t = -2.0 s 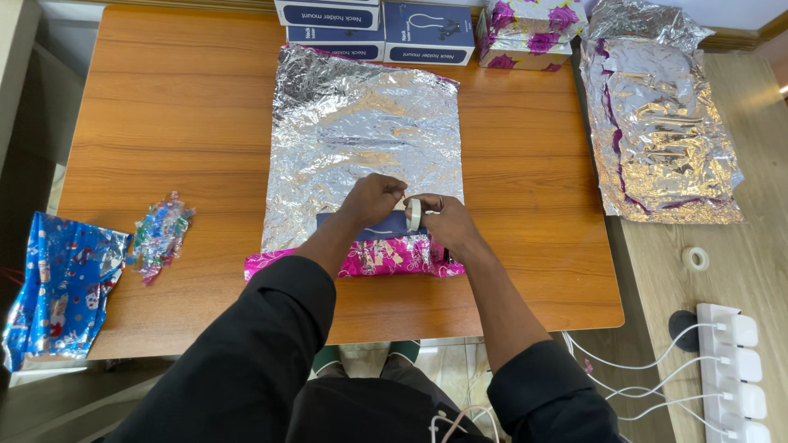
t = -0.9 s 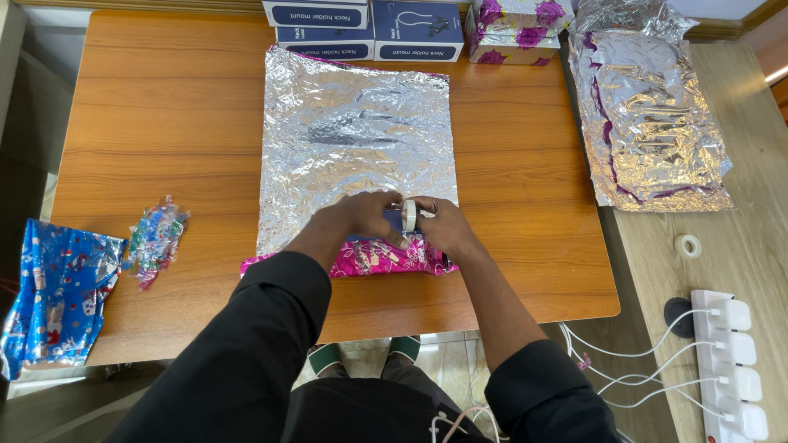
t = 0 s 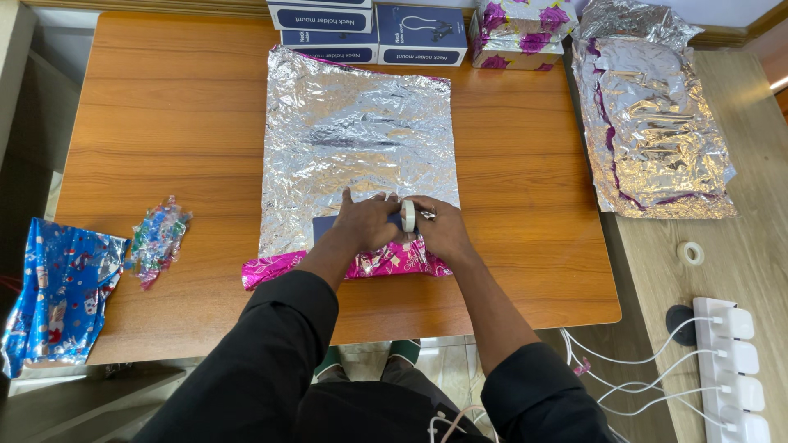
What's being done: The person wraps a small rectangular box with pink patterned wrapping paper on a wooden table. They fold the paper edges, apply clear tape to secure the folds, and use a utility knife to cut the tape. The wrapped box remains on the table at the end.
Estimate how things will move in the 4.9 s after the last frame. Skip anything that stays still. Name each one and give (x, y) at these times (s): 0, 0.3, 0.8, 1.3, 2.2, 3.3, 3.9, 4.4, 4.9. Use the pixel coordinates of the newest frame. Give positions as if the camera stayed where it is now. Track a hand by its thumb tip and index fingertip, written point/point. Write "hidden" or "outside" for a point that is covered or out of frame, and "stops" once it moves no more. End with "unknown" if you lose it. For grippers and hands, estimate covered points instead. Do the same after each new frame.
clear tape roll: (408, 215) (408, 217) (408, 213) (411, 216) (402, 211) (403, 213) (399, 206) stops
metal utility knife: (427, 215) (427, 213) (427, 212) (447, 212) (452, 283) (469, 292) (453, 292) (439, 277) (433, 270)
left hand: (415, 240)/(400, 203) (417, 241)/(398, 205) (414, 232)/(400, 208) (416, 237)/(402, 206) (409, 231)/(406, 190) (403, 234)/(411, 192) (404, 222)/(399, 186) stops
right hand: (410, 213)/(405, 200) (403, 215)/(403, 203) (406, 212)/(401, 196) (446, 217)/(440, 196) (415, 235)/(405, 238) (426, 224)/(414, 241) (415, 245)/(407, 253) (424, 249)/(409, 239) (411, 245)/(408, 234)

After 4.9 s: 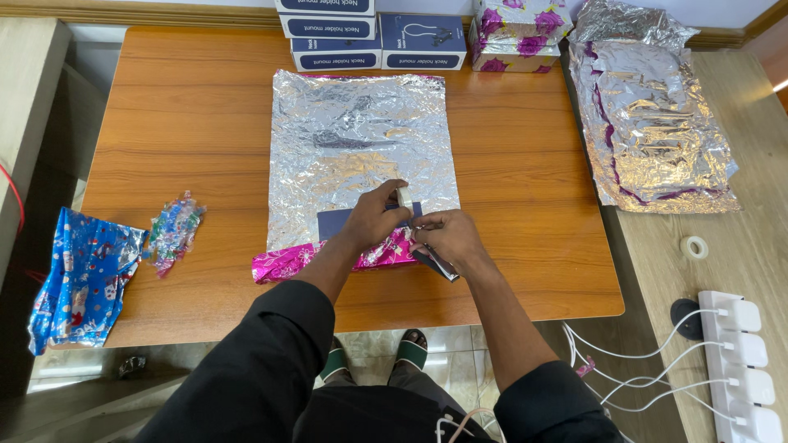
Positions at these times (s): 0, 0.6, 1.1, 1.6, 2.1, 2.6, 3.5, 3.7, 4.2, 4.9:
metal utility knife: (437, 261) (434, 261) (436, 262) (434, 259) (441, 257) (447, 263) (451, 258) (456, 262) (443, 262) (438, 255)
right hand: (415, 237)/(413, 227) (416, 229)/(415, 226) (413, 229)/(413, 227) (415, 220)/(415, 220) (418, 218)/(419, 214) (409, 220)/(417, 219) (420, 226)/(422, 218) (430, 230)/(419, 223) (418, 229)/(414, 232) (415, 224)/(412, 221)

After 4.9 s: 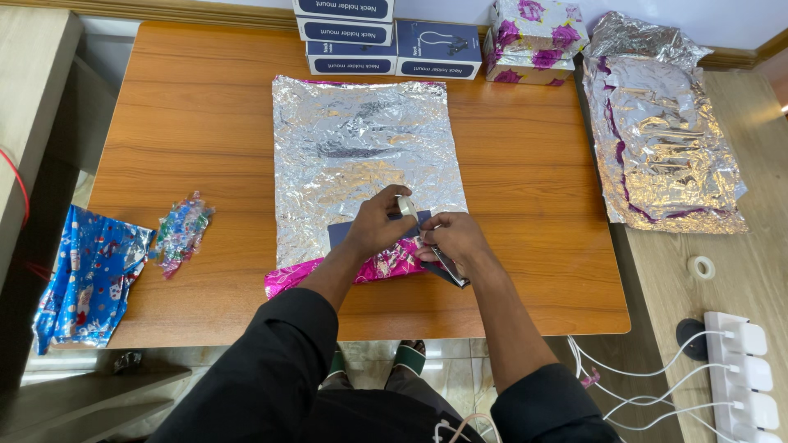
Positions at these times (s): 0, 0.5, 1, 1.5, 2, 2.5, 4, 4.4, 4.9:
clear tape roll: (405, 206) (408, 214) (405, 212) (404, 211) (402, 209) (404, 209) (392, 197) (467, 210) (540, 219)
metal utility knife: (446, 266) (447, 265) (448, 265) (436, 270) (450, 267) (437, 223) (457, 270) (489, 269) (545, 274)
left hand: (412, 218)/(409, 194) (418, 233)/(414, 197) (416, 227)/(410, 193) (413, 227)/(410, 195) (416, 224)/(405, 190) (416, 221)/(406, 189) (407, 196)/(390, 195) (477, 224)/(459, 207) (545, 237)/(530, 220)
right hand: (424, 234)/(421, 231) (422, 234)/(421, 231) (426, 233)/(423, 231) (422, 230)/(423, 229) (438, 224)/(436, 230) (418, 232)/(428, 221) (454, 213)/(451, 221) (507, 220)/(500, 225) (561, 237)/(556, 236)

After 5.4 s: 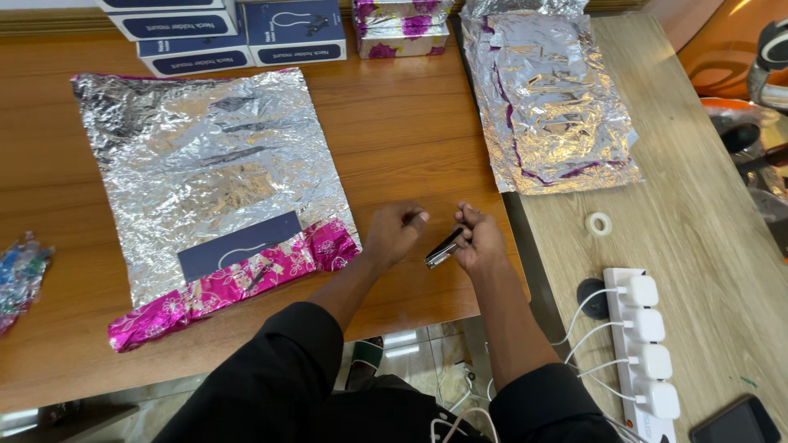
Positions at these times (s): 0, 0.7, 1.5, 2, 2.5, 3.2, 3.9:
clear tape roll: (410, 218) (404, 233) stops
metal utility knife: (446, 247) (411, 216) (399, 223) (401, 228) (396, 237) (413, 242) (423, 260)
pink patterned foil wrapping paper: (212, 183) (212, 183) (212, 183) (212, 183) (212, 183) (212, 183) (237, 199)
left hand: (426, 217)/(422, 216) (399, 239)/(398, 233) (378, 246)/(379, 234) (379, 252)/(377, 242) (381, 255)/(383, 247) (386, 257)/(391, 234) (343, 258)/(333, 224)
right hand: (468, 206)/(463, 205) (413, 194)/(406, 192) (391, 221)/(393, 225) (394, 225)/(394, 230) (394, 231)/(394, 233) (422, 229)/(417, 232) (444, 233)/(469, 230)

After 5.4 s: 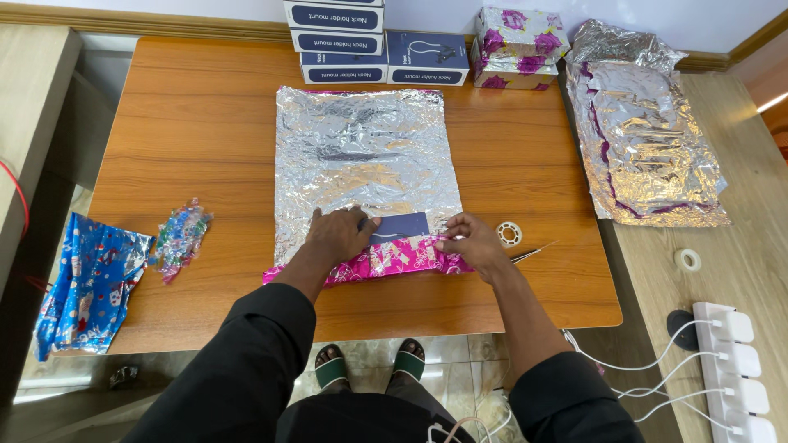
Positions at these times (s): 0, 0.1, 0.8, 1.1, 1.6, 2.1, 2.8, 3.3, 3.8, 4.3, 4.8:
left hand: (376, 219)/(363, 218) (377, 219)/(364, 218) (330, 219)/(318, 220) (317, 263)/(313, 255) (288, 264)/(287, 261) (266, 256)/(270, 266) (294, 244)/(296, 231) (378, 257)/(370, 224) stops
right hand: (437, 244)/(445, 226) (447, 239)/(456, 224) (350, 260)/(370, 218) (343, 268)/(372, 218) (351, 259)/(371, 221) (351, 261)/(371, 223) (357, 264)/(372, 226) (401, 252)/(425, 222) (432, 247)/(447, 245) (367, 259)/(377, 225) (380, 258)/(401, 224)

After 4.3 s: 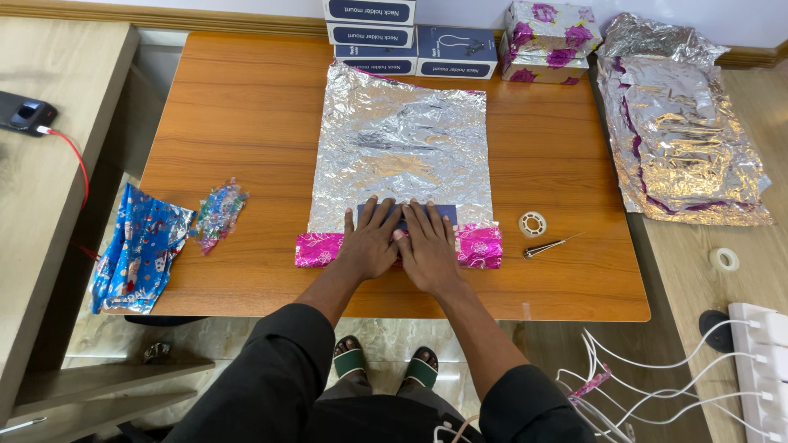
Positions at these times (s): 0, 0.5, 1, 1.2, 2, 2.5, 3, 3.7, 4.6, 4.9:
left hand: (401, 236)/(401, 205) (403, 240)/(396, 205) (324, 243)/(322, 234) (307, 238)/(308, 231) (297, 222)/(297, 216) (399, 266)/(397, 214) (398, 264)/(401, 212) (399, 241)/(399, 208) (406, 198)/(383, 176) (409, 211)/(392, 195)
right hand: (398, 235)/(407, 205) (410, 236)/(430, 206) (408, 237)/(431, 208) (408, 237)/(431, 209) (406, 238)/(429, 210) (405, 239)/(428, 209) (406, 239)/(431, 209) (404, 241)/(427, 208) (411, 245)/(413, 212) (406, 246)/(411, 211)

